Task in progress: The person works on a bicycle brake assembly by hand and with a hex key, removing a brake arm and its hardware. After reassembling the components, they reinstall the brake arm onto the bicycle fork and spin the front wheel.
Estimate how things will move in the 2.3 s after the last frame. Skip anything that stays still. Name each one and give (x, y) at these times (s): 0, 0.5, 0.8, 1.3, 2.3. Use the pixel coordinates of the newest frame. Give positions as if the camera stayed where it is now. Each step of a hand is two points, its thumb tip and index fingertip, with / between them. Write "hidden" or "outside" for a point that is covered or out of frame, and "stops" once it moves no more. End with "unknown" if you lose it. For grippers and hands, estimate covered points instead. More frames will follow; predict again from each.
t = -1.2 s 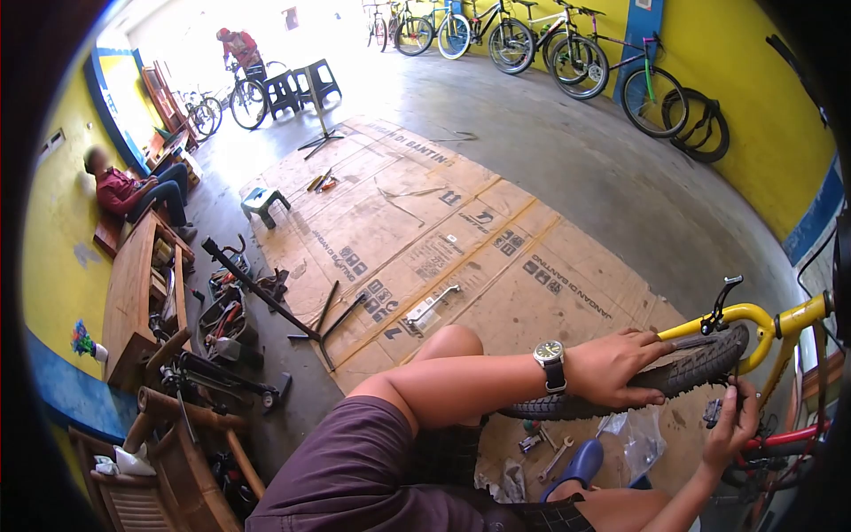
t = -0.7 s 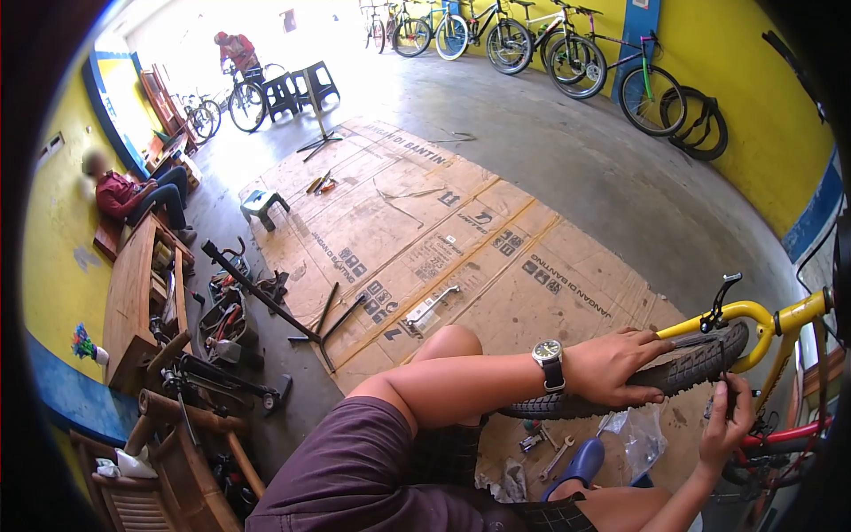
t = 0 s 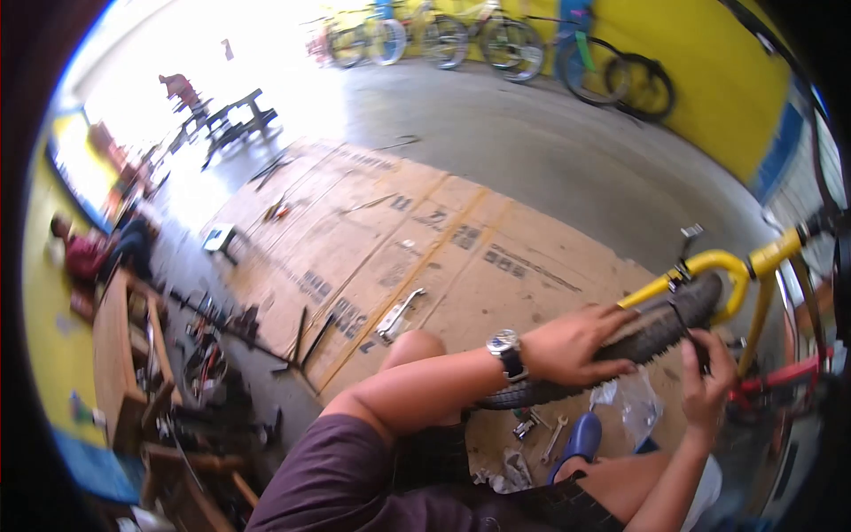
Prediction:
black hex key: (689, 335) (671, 353) (714, 364) (560, 475) hidden
left hand: (627, 370)/(632, 310) (608, 406)/(651, 322) (606, 402)/(639, 310) (591, 348)/(596, 294) (324, 280)/(323, 279)
right hand: (691, 344)/(692, 336) (670, 370)/(675, 356) (707, 377)/(710, 370) (554, 482)/(559, 471) (577, 485)/(589, 496)

